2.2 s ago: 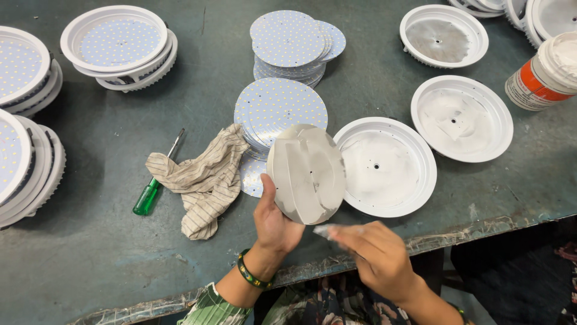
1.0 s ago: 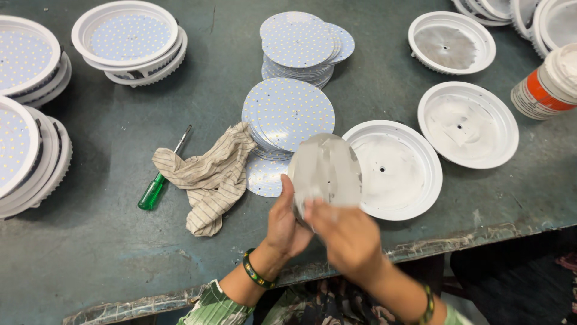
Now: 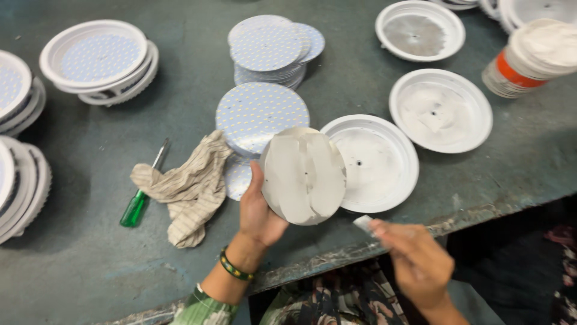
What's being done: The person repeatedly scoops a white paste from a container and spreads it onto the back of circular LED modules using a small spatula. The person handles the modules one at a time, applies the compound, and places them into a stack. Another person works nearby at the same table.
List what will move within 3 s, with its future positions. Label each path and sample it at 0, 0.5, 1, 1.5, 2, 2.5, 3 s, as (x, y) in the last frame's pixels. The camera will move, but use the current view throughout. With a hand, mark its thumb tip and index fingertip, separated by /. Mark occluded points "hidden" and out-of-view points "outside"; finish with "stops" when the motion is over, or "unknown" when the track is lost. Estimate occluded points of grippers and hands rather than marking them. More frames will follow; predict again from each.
small metal spatula: (368, 225) (447, 226) (448, 189) (431, 187) (416, 185) (444, 196) (499, 225)
round LED board: (304, 175) (360, 154) (346, 163) outside outside hidden hidden
white round lamp housing: (366, 163) (366, 163) (345, 162) outside outside hidden hidden
white round lamp housing: (440, 111) (440, 111) (440, 111) (440, 111) (440, 111) (440, 111) (405, 78)
left hand: (254, 161)/(294, 149) (387, 197)/(397, 167) (348, 203)/(358, 177) (52, 297)/(13, 282) (6, 307)/outside unknown
right hand: (387, 236)/(381, 227) (457, 239)/(461, 227) (456, 187)/(453, 178) (409, 169)/(408, 163) (431, 190)/(431, 185) (457, 198)/(453, 189) (517, 224)/(509, 210)

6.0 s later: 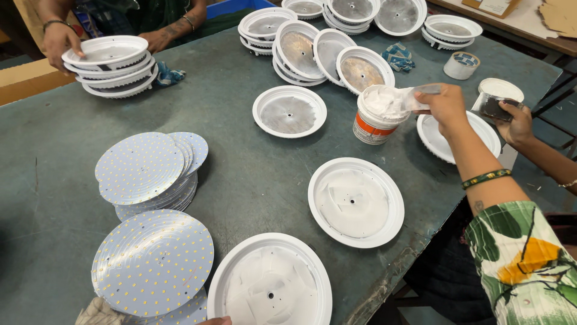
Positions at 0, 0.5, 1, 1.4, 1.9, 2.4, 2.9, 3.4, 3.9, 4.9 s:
small metal spatula: (418, 96) (410, 111) (368, 174) (314, 252) (240, 315) outside outside outside outside outside
round LED board: (154, 262) (154, 262) (139, 271) (85, 282) (222, 299) (219, 312) (224, 318) outside stops
white round lamp housing: hidden (260, 311) outside stops
right hand: (415, 93)/(415, 91) (401, 108)/(408, 103) unknown

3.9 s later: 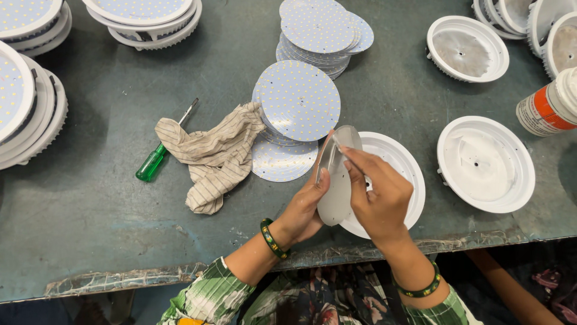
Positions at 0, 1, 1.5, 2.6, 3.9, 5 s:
small metal spatula: (341, 147) (355, 159) (338, 178) (342, 169) (356, 237) (369, 159)
round LED board: (338, 175) (333, 179) (334, 182) (338, 187) (332, 187) (337, 185)
left hand: (323, 168)/(333, 135) (304, 158)/(332, 142) (301, 158)/(332, 143) (312, 158)/(337, 140) (302, 157)/(329, 142) (311, 162)/(336, 142)
right hand: (348, 161)/(346, 148) (371, 174)/(362, 159) (351, 186)/(341, 173) (366, 180)/(354, 172) (377, 241)/(367, 235) (389, 174)/(374, 163)

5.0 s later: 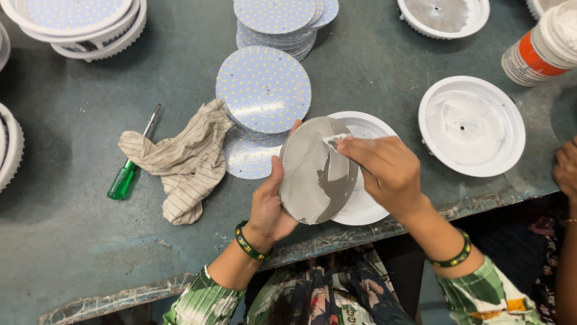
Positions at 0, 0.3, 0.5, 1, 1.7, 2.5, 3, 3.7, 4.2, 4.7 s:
small metal spatula: (337, 142) (331, 177) (328, 201) (337, 138) (334, 189) (312, 210) (332, 179) (324, 204) (347, 185) (436, 199)
round LED board: (318, 170) (312, 168) (306, 165) (317, 171) (299, 164) (307, 168) (311, 167) (310, 165) (312, 159) (376, 156)
left hand: (274, 154)/(302, 128) (264, 154)/(293, 126) (255, 152)/(284, 124) (269, 153)/(300, 128) (247, 157)/(273, 125) (261, 154)/(285, 125) (263, 154)/(289, 125) (265, 156)/(287, 125) (260, 153)/(279, 119) (374, 193)/(384, 144)
right hand: (361, 154)/(342, 146) (352, 187)/(335, 180) (346, 212)/(332, 205) (358, 153)/(345, 147) (352, 197)/(336, 191) (337, 215)/(318, 209) (357, 186)/(338, 179) (349, 202)/(331, 198) (364, 192)/(353, 184) (442, 208)/(442, 197)

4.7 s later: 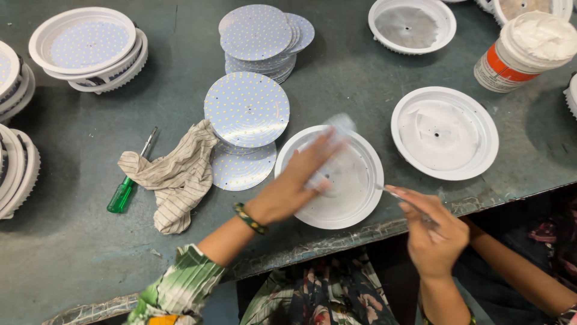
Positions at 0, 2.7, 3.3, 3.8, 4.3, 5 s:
small metal spatula: (393, 192) hidden (384, 189) (388, 186) (533, 106) (461, 128)
striped beige cloth: (175, 176) (175, 176) (180, 175) (169, 167) (174, 168) (196, 168)
left hand: (330, 188)/(339, 144) outside/(20, 50) (192, 192)/(197, 180) (204, 172)/(193, 168) (226, 179)/(199, 147) (278, 140)/(271, 108)
right hand: (399, 200)/(398, 190) (385, 169)/(381, 169) (397, 189)/(392, 183) (404, 186)/(400, 177) (544, 105)/(543, 97) (471, 126)/(466, 121)

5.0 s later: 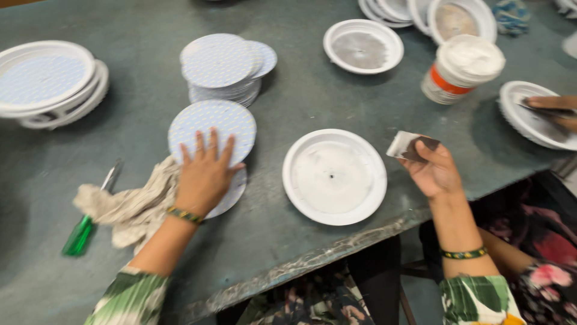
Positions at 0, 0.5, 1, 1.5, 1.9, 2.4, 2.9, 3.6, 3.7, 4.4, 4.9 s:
small metal spatula: (412, 146) (523, 88) (488, 41) (478, 47) (510, 35) (507, 45) (523, 37) (275, 138) (268, 146) (309, 131) (262, 171)
round LED board: (213, 135) (246, 157) (265, 186) (261, 188) (258, 193) (260, 194) (263, 189) (289, 173) stops
left hand: (239, 167)/(230, 135) (210, 149)/(223, 139) (239, 163)/(249, 161) (236, 169)/(246, 171) (231, 176)/(241, 178) (230, 178)/(240, 179) (233, 170)/(245, 169) (247, 162)/(275, 155) (245, 163)/(275, 156) (250, 165)/(281, 161) (249, 168)/(277, 161)
right hand: (421, 144)/(416, 139) (522, 86)/(529, 73) (495, 45)/(481, 39) (495, 50)/(475, 46) (524, 52)/(510, 48) (504, 47)/(500, 38) (524, 33)/(527, 27) (297, 151)/(282, 138) (289, 157)/(273, 147) (326, 140)/(311, 133) (287, 177)/(268, 166)

